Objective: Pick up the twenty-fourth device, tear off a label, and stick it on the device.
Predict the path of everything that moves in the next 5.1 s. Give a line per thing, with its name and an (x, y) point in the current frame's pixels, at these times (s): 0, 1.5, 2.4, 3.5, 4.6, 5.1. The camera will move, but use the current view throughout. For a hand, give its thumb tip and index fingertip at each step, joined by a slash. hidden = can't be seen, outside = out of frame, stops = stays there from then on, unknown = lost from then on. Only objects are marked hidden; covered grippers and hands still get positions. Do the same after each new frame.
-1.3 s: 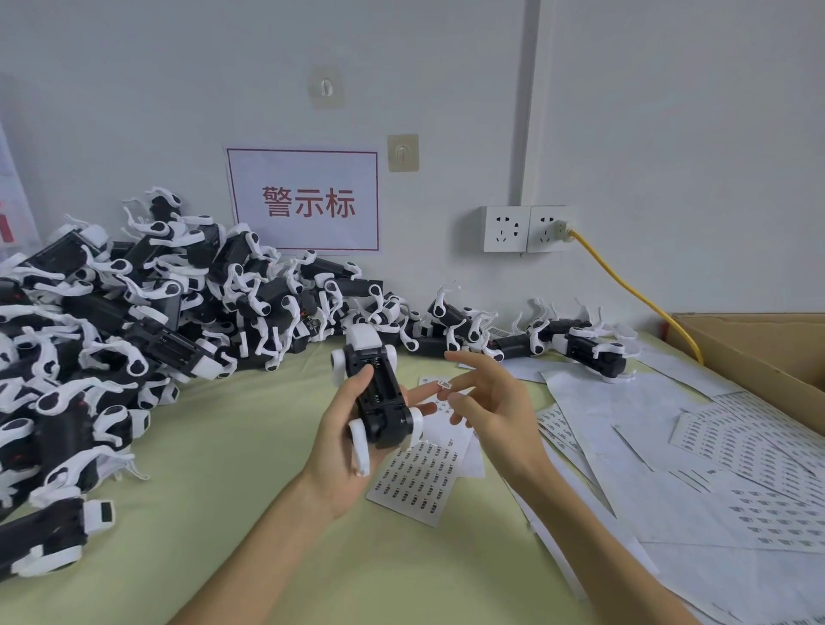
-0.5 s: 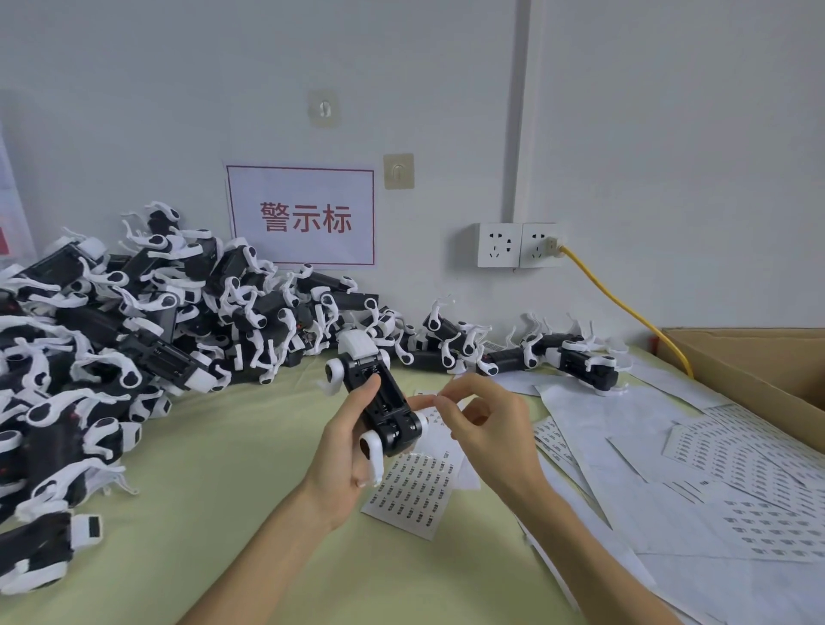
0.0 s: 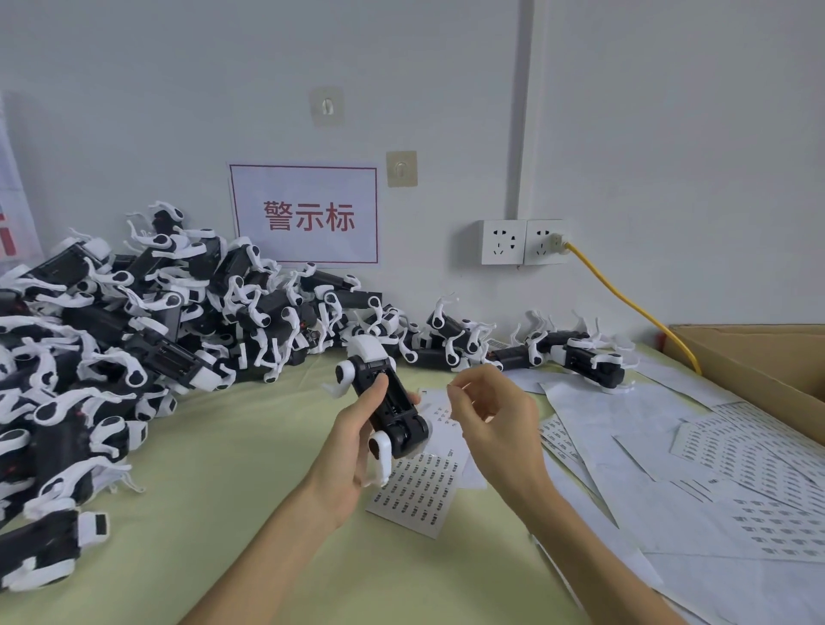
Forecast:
black and white robot dog toy: (385, 402) (430, 416) (407, 407) (408, 411) (411, 427) (409, 434)
left hand: (391, 373)/(420, 394) (436, 409)/(439, 423) (420, 403)/(430, 395) (423, 415)/(416, 395) (421, 398)/(439, 411) (419, 412)/(434, 419)
right hand: (453, 388)/(452, 389) (452, 375)/(474, 344) (432, 399)/(430, 405) (430, 397)/(429, 405) (418, 407)/(429, 421) (424, 417)/(437, 427)

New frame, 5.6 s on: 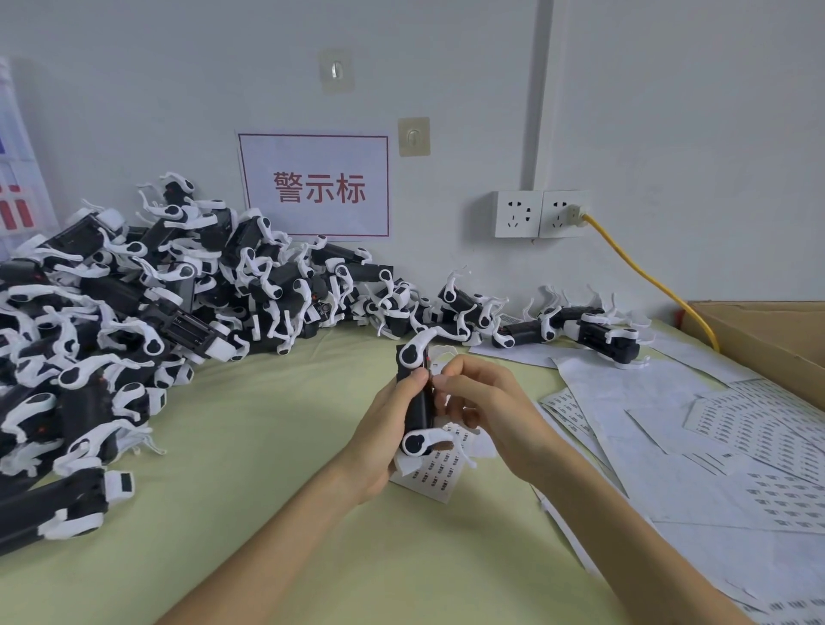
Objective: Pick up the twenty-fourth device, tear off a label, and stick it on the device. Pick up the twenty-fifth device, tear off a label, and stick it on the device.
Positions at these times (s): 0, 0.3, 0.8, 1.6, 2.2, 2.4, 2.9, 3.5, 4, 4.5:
black and white robot dog toy: (416, 399) (423, 404) (424, 404) (430, 411) (444, 366) (438, 349) (712, 256) hidden hidden hidden
left hand: (432, 365)/(445, 394) (424, 373)/(452, 381) (438, 386)/(444, 383) (441, 386)/(455, 388) (409, 357)/(444, 381) (369, 343)/(395, 361) (364, 362)/(378, 364) (396, 380)/(400, 369) (313, 316)/(298, 263) (308, 371)/(317, 351)
right hand: (431, 383)/(447, 394) (438, 377)/(453, 388) (440, 376)/(449, 387) (488, 331)/(474, 331) (491, 332)/(474, 346) (484, 346)/(468, 352) (713, 323)/(657, 295) (494, 371)/(479, 362) (455, 401)/(444, 396) (453, 393)/(442, 396)

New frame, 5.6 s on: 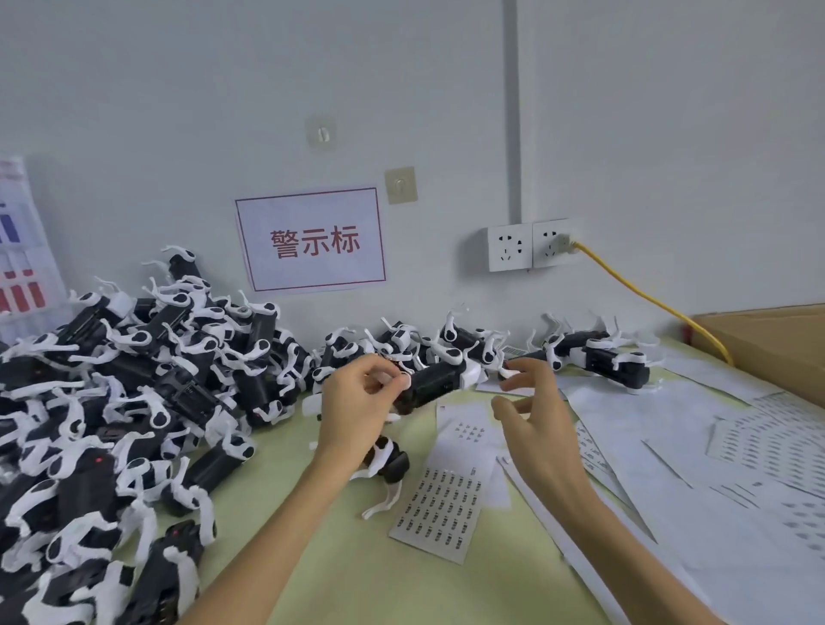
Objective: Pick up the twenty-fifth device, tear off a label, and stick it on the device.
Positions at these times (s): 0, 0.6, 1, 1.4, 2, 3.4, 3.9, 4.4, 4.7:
black and white robot dog toy: (427, 384) (476, 397) (471, 407) (444, 405) (471, 420) (400, 421) (409, 429) (421, 432) (424, 433)
white sheet of small labels: (447, 490) (447, 490) (447, 490) (447, 490) (447, 490) (465, 500) (482, 505) (457, 507) (451, 512)
left hand: (403, 379)/(401, 378) (464, 421)/(465, 417) (429, 400)/(448, 414) (436, 387)/(465, 392) (463, 415)/(483, 421) (420, 397)/(427, 414) (435, 406)/(428, 428) (449, 416)/(455, 430) (449, 417)/(455, 435)
right hand: (497, 396)/(502, 367) (483, 386)/(468, 385) (469, 395)/(460, 395) (442, 410)/(441, 391) (458, 395)/(462, 409) (486, 467)/(480, 415) (468, 462)/(470, 416) (466, 430)/(463, 413) (462, 423)/(465, 422)

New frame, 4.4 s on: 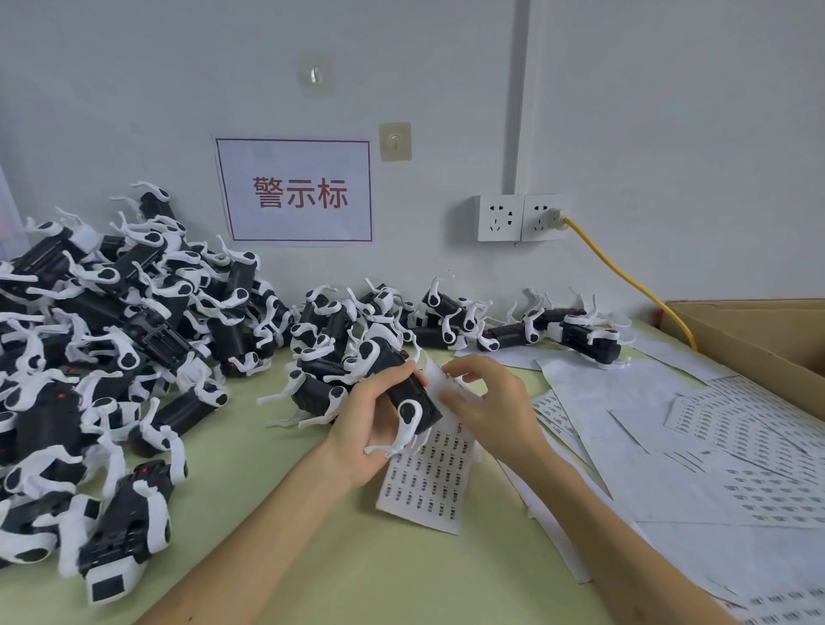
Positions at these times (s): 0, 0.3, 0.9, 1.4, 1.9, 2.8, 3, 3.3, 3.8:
black and white robot dog toy: (401, 385) (402, 387) (408, 386) (408, 388) (412, 386) (404, 382) (405, 381) (401, 371) (411, 354)
white sheet of small labels: (431, 457) (424, 462) (419, 466) (417, 477) stops
left hand: (430, 371)/(433, 387) (429, 373)/(433, 391) (433, 380)/(435, 394) (431, 373)/(435, 381) (431, 373)/(451, 385) (422, 361)/(434, 383) (422, 360)/(436, 380) (421, 349)/(435, 366) (437, 361)/(445, 352)
right hand: (443, 390)/(441, 373) (439, 383)/(443, 382) (462, 367)/(456, 377) (486, 383)/(463, 344) (464, 375)/(460, 365) (469, 380)/(464, 385) (466, 374)/(464, 376) (439, 374)/(443, 339) (445, 370)/(453, 335)

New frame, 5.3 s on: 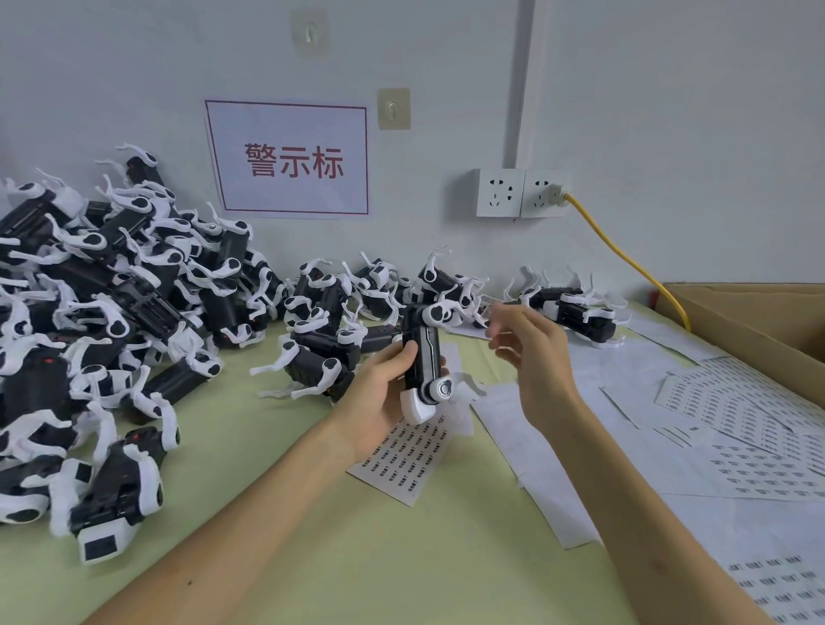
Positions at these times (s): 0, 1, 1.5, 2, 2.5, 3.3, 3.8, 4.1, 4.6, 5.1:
black and white robot dog toy: (423, 358) (426, 358) (426, 360) (426, 361) (425, 363) (415, 372) stops
left hand: (418, 346)/(438, 350) (425, 351)/(433, 344) (427, 354)/(431, 344) (426, 358)/(426, 345) (426, 355)/(433, 344) (426, 337)/(454, 364) (409, 337)/(448, 371) (417, 338)/(448, 353) (408, 344)/(434, 369) (421, 356)/(434, 372)
right hand: (490, 314)/(486, 320) (445, 336)/(445, 346) (447, 339)/(448, 347) (447, 341)/(453, 353) (441, 342)/(451, 351) (426, 357)/(431, 367) (431, 356)/(434, 366) (434, 352)/(439, 362) (433, 352)/(439, 362) (474, 333)/(476, 339)

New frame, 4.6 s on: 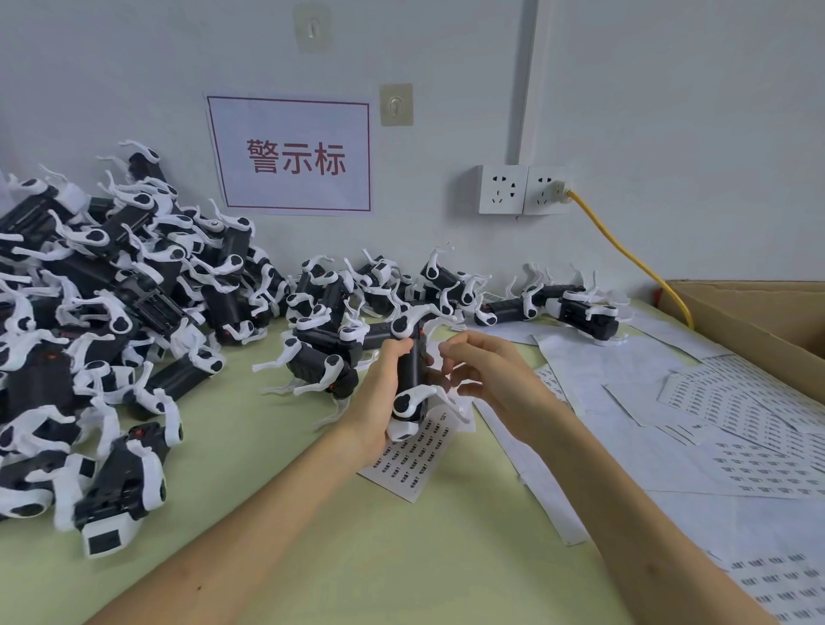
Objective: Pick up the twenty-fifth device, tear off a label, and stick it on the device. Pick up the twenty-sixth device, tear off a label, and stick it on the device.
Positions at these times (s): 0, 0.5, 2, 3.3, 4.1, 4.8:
black and white robot dog toy: (410, 371) (416, 373) (786, 252) hidden hidden hidden
black and white robot dog toy: (317, 367) (317, 367) (323, 345) (400, 360) (424, 333) (443, 339)
left hand: (410, 341)/(437, 366) (423, 353)/(436, 369) (337, 337)/(341, 321) (388, 354)/(383, 333) (403, 330)/(431, 333) (423, 337)/(437, 350)
right hand: (436, 349)/(442, 359) (476, 330)/(479, 336) (707, 309)/(643, 281) (431, 348)/(429, 357) (441, 338)/(433, 315) (440, 335)/(440, 329)

